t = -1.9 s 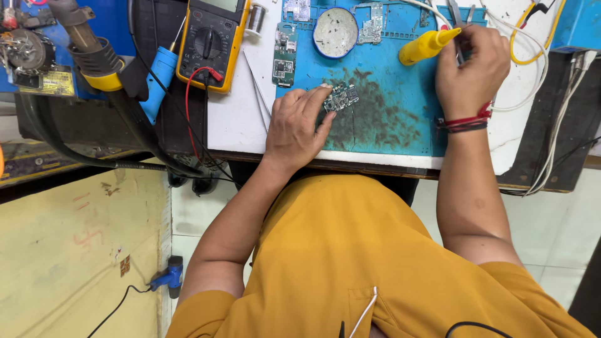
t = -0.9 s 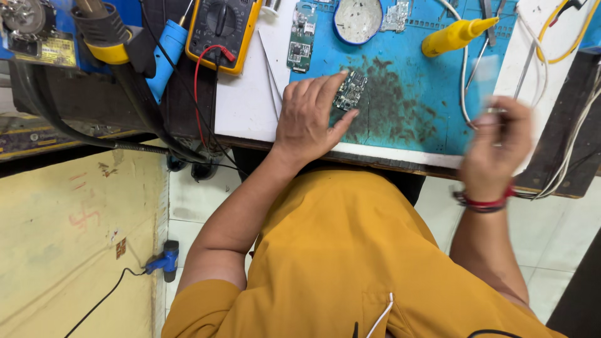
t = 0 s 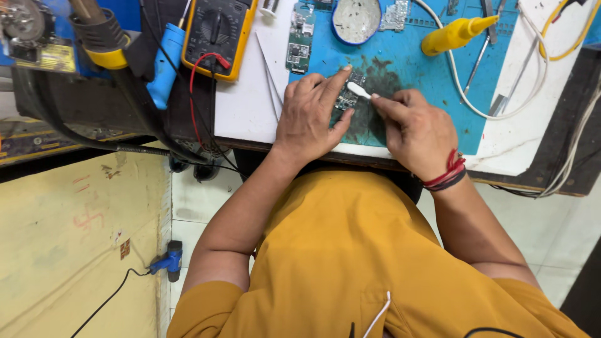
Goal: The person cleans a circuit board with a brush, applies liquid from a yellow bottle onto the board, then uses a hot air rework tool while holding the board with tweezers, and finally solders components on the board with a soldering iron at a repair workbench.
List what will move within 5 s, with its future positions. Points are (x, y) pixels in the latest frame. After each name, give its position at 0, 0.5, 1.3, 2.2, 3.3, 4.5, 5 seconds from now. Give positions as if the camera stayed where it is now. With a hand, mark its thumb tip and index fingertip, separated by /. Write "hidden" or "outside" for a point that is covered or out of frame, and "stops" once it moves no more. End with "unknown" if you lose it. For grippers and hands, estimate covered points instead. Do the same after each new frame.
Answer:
right hand: (386, 114)/(378, 102) (386, 114)/(376, 103) (386, 114)/(374, 102) (390, 115)/(378, 105) (371, 105)/(362, 97) (368, 104)/(362, 96) (367, 99)/(361, 92)

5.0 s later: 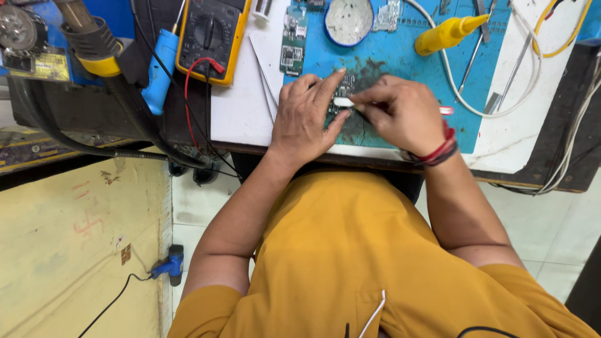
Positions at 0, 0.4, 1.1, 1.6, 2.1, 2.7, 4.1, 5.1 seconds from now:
white and red toothbrush: (393, 106) (395, 107) (400, 106) (406, 98) (397, 107) (422, 102) (413, 119) (412, 113)
right hand: (363, 99)/(356, 93) (367, 99)/(359, 91) (369, 100)/(360, 93) (374, 99)/(365, 94) (373, 106)/(360, 101) (394, 98)/(385, 88) (370, 115)/(360, 110) (371, 109)/(362, 102)

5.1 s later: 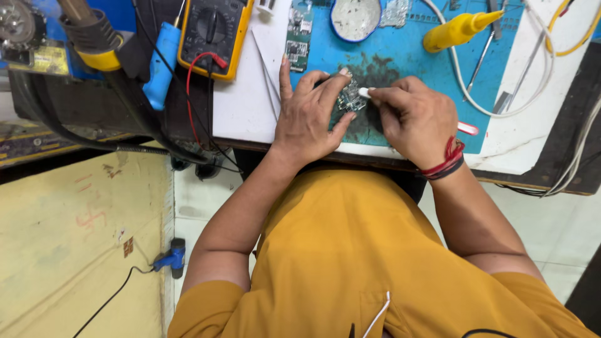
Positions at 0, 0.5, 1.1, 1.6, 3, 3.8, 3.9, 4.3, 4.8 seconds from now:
small green circuit board: (349, 95) (347, 95) (346, 93) (347, 95) (343, 91) (341, 97) stops
white and red toothbrush: (418, 111) (400, 109) (395, 112) (401, 102) (397, 113) (545, 64) stops
left hand: (352, 116)/(344, 73) (352, 117)/(345, 71) (350, 117)/(344, 68) (350, 116)/(343, 68) (344, 116)/(337, 65) (339, 119)/(336, 67) stops
right hand: (376, 106)/(367, 99) (368, 100)/(359, 91) (367, 101)/(356, 90) (364, 99)/(353, 85) (367, 100)/(357, 93) (506, 99)/(510, 97) (500, 106)/(504, 105) (511, 107)/(519, 98) (498, 109)/(517, 100)

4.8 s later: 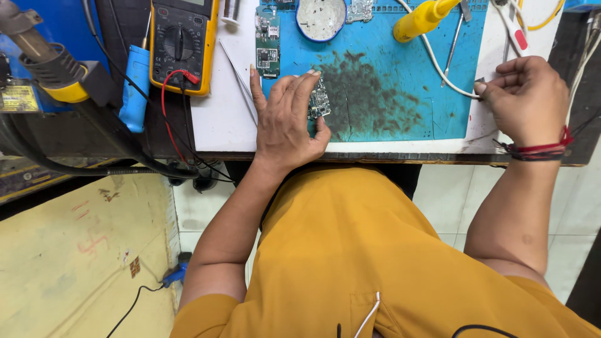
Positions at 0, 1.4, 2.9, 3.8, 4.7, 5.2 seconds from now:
small green circuit board: (319, 97) (324, 93) (321, 94) (312, 93) (310, 112) (310, 112)
left hand: (320, 121)/(312, 73) (329, 115)/(322, 70) (328, 110)/(307, 63) (322, 102)/(297, 67) (318, 137)/(303, 105) (320, 136)/(301, 109)
right hand: (483, 88)/(501, 77) (369, 36)/(348, 30) (366, 96)/(349, 92) (358, 100)/(339, 96) (333, 79)/(315, 75) (363, 142)/(346, 141)

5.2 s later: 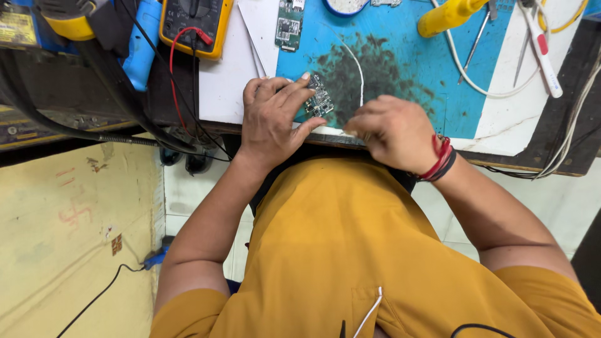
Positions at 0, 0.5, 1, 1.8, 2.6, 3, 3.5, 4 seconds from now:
small green circuit board: (318, 97) (326, 94) (344, 91) (352, 77) (352, 76) (351, 73) stops
yellow squeeze bottle: (447, 16) (447, 16) (447, 16) (447, 16) (447, 16) (452, 15) (432, 32) (413, 61)
small flat metal blade: hidden hidden (414, 79) (413, 62) stops
thin metal scalpel tool: (475, 42) (475, 42) (475, 42) (478, 39) (484, 35) (489, 29) (496, 18) (496, 18)
left hand: (325, 123)/(310, 92) (334, 120)/(316, 83) (351, 118)/(335, 72) (353, 100)/(350, 56) (356, 99)/(353, 54) (356, 99)/(348, 51) (351, 93)/(344, 46) (352, 92)/(345, 46)
right hand: (368, 133)/(351, 130) (386, 68)/(371, 66) (409, 87)/(410, 78) (470, 58)/(488, 45) (490, 66)/(500, 50) (427, 51)/(477, 9) (422, 65)/(437, 34) (432, 82)/(422, 69)

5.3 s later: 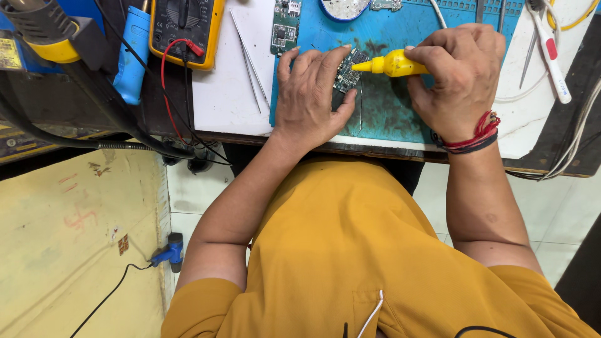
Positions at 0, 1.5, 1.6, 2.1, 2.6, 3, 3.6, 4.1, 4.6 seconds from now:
yellow squeeze bottle: (404, 64) (413, 65) (420, 63) (419, 70) (414, 75) (423, 71) (421, 76) (491, 37) (551, 47)
left hand: (352, 93)/(345, 46) (352, 92)/(344, 46) (352, 92)/(344, 48) (352, 91)/(344, 47) (352, 91)/(344, 48) (350, 89)/(343, 47) (351, 90)/(344, 47) (349, 91)/(343, 47) (339, 91)/(343, 48)
right hand: (425, 78)/(415, 62) (434, 80)/(426, 64) (441, 83)/(432, 63) (439, 89)/(430, 70) (433, 87)/(425, 72) (444, 92)/(435, 73) (444, 92)/(436, 75) (477, 57)/(506, 36) (530, 42)/(586, 20)

